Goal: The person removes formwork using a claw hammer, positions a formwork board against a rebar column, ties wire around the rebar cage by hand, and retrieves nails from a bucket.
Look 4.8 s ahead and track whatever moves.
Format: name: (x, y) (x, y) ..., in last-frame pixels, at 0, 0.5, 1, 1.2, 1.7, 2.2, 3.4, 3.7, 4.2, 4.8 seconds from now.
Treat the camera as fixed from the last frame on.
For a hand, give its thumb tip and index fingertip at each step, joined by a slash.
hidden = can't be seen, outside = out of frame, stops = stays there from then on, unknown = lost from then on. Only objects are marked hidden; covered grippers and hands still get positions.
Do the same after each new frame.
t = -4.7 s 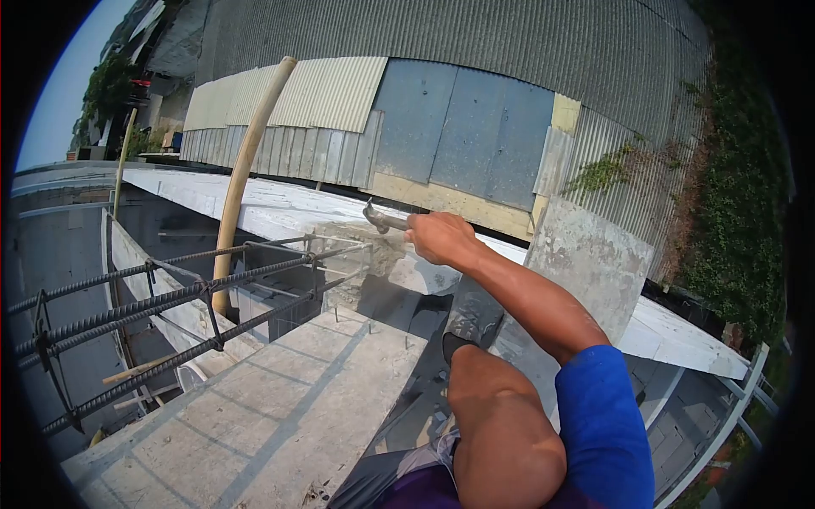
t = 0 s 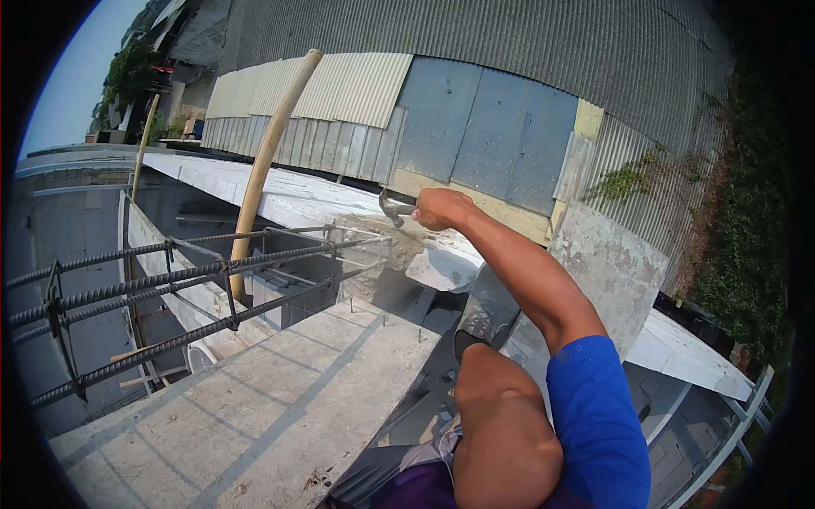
claw hammer: (401, 210) (404, 222) (425, 233) (455, 261) hidden outside hidden hidden hidden (144, 280)
long cement-stained formwork board: hidden hidden (228, 446) (198, 477) hidden hidden hidden hidden hidden hidden
right hand: (414, 216)/(425, 218) (420, 232)/(430, 231) (441, 254)/(454, 254) (469, 300)/(487, 285) outside unknown

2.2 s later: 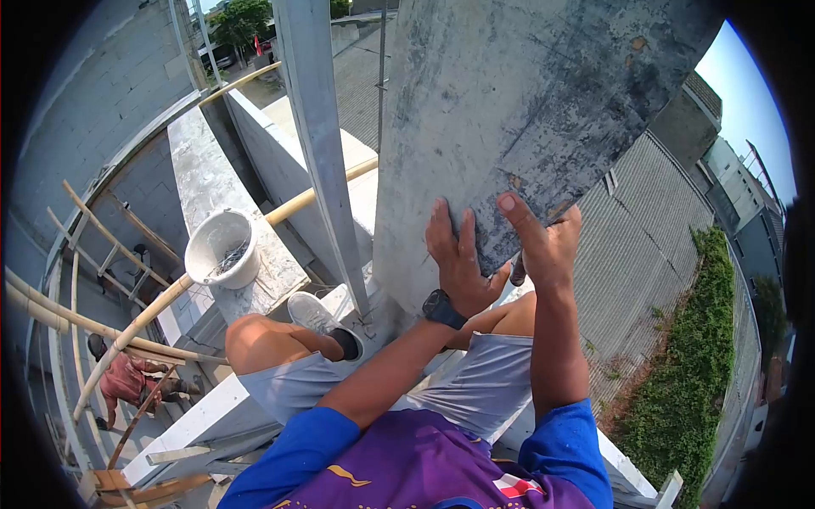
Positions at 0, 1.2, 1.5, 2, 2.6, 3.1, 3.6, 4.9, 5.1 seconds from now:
claw hammer: (520, 270) (630, 228) (650, 220) (577, 160) (520, 148) (541, 97) (534, 95) (466, 118) (471, 118)
long cement-stained formwork board: (522, 115) (613, 172) (614, 129) (561, 89) (494, 92) (485, 93) (486, 86) (421, 99) (414, 101)
left hand: (510, 261)/(465, 213) (478, 269)/(449, 219) (441, 236)/(423, 204) (431, 167)/(410, 144) (420, 168)/(419, 162) (371, 137)/(365, 133) (403, 134)/(387, 124) (383, 72)/(395, 87) (365, 80)/(379, 92)
right hand: (503, 197)/(514, 182) (763, 178)/(746, 140) (701, 136)/(698, 125) (586, 110)/(587, 108) (513, 104)/(514, 101) (500, 108)/(502, 104) (496, 107)/(498, 103) (455, 129)/(460, 129) (472, 131)/(461, 140)

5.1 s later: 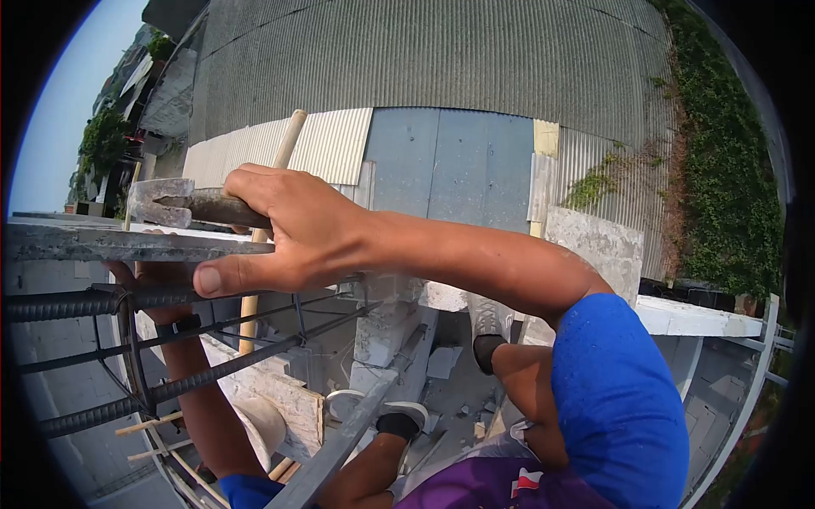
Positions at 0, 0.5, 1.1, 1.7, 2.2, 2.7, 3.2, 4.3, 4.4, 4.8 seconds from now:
claw hammer: (204, 205) (392, 204) (410, 231) (426, 262) (425, 261) (420, 251) (424, 228) (403, 186) (404, 219) (403, 174)
long cement-stained formwork board: (153, 244) (210, 271) (205, 273) (201, 264) (199, 239) (212, 281) (245, 284) stops
left hand: (116, 259)/(148, 224) (103, 244)/(123, 240) (108, 246)/(128, 243) (107, 252)/(130, 237) (135, 248)/(158, 223) (152, 247)/(168, 249) (155, 247)/(168, 251) (156, 242)/(166, 248) stops
right hand: (215, 290)/(255, 233) (410, 219)/(418, 218) (415, 239)/(427, 243) (393, 256)/(408, 268) (397, 255)/(413, 270) (404, 260)/(421, 271) (433, 240)/(441, 248) (419, 218)/(424, 228) (421, 235)/(429, 246) (418, 203)/(425, 216)

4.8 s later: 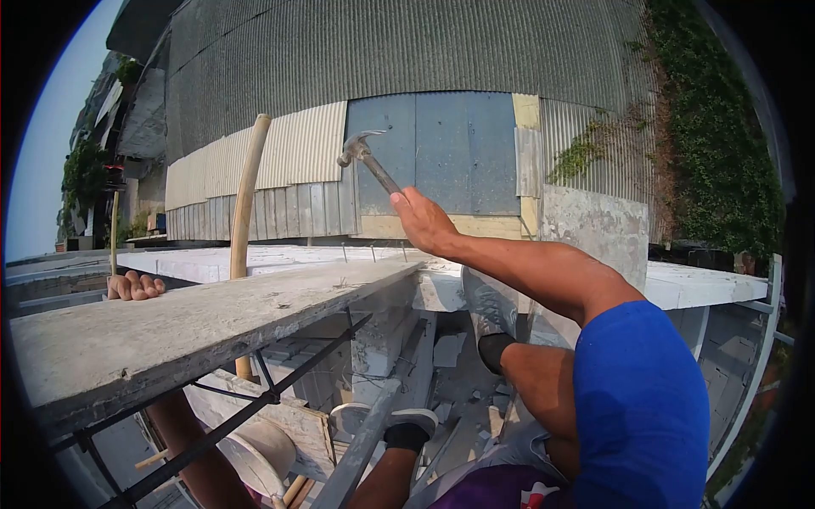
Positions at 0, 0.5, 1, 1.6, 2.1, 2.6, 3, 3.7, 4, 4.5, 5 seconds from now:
claw hammer: (376, 169) (371, 183) (380, 197) (383, 195) (379, 229) (392, 239) (371, 160) (219, 382) (368, 440) (338, 428) (303, 411)
long cement-stained formwork board: (210, 318) (210, 319) (210, 318) (214, 319) (209, 320) (208, 322) (185, 313) hidden hidden hidden (45, 206)
left hand: (114, 294)/(128, 300) (117, 295)/(129, 298) (115, 294)/(128, 299) (115, 298)/(129, 301) (115, 299)/(129, 302) (116, 294)/(130, 298) (117, 296)/(130, 298) (107, 266)/(140, 228) (85, 305)/(145, 264) (78, 335)/(139, 300) (112, 293)/(136, 241)
right hand: (396, 200)/(407, 213) (390, 200)/(405, 216) (395, 207)/(413, 225) (398, 208)/(416, 230) (393, 234)/(416, 254) (403, 241)/(426, 259) (383, 184)/(404, 206) (208, 428)/(289, 369) (213, 399)/(280, 384) (265, 361)/(299, 334) (211, 425)/(299, 372)

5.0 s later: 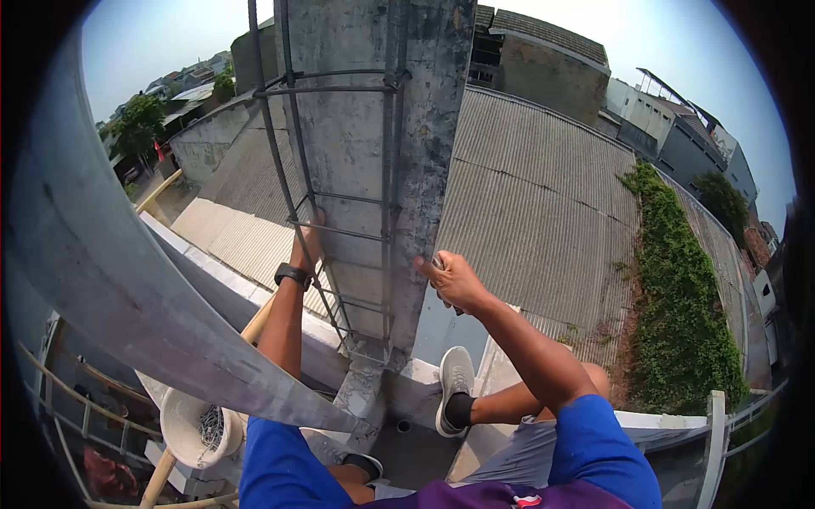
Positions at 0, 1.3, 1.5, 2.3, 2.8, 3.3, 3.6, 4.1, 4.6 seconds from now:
claw hammer: (443, 272) (407, 326) (420, 298) (406, 325) (407, 323) (412, 324) (429, 282) (422, 285) (433, 275)
long cement-stained formwork board: (369, 159) (343, 292) (339, 294) (343, 287) stops
left hand: (315, 212)/(325, 211) (316, 232)/(318, 236) (310, 231)/(312, 237) (317, 231)/(320, 236) (317, 230)/(319, 237) (319, 228)/(321, 236) (317, 229)/(319, 237) (314, 236)/(322, 235) (314, 236)/(323, 234)
right hand: (414, 260)/(431, 276) (417, 331)/(414, 335) (429, 310)/(424, 311) (418, 328)/(416, 331) (418, 329)/(416, 332) (421, 327)/(419, 330) (432, 307)/(427, 309) (430, 303)/(427, 303) (437, 296)/(432, 297)

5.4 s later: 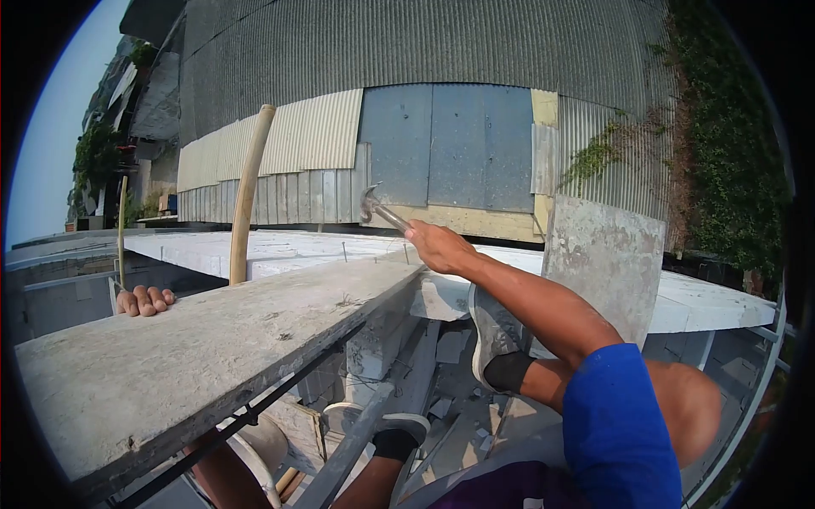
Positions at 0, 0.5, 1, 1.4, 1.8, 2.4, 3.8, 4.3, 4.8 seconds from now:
claw hammer: (388, 215) (385, 201) (391, 171) (382, 227) (397, 238) (377, 169) (336, 184) (350, 158) (359, 139)
right hand: (410, 226)/(413, 230) (409, 218)/(410, 217) (415, 195)/(415, 195) (403, 231)/(411, 241) (415, 235)/(423, 241) (402, 195)/(404, 190) (363, 203)/(368, 199) (372, 191)/(375, 190) (378, 182)/(379, 181)

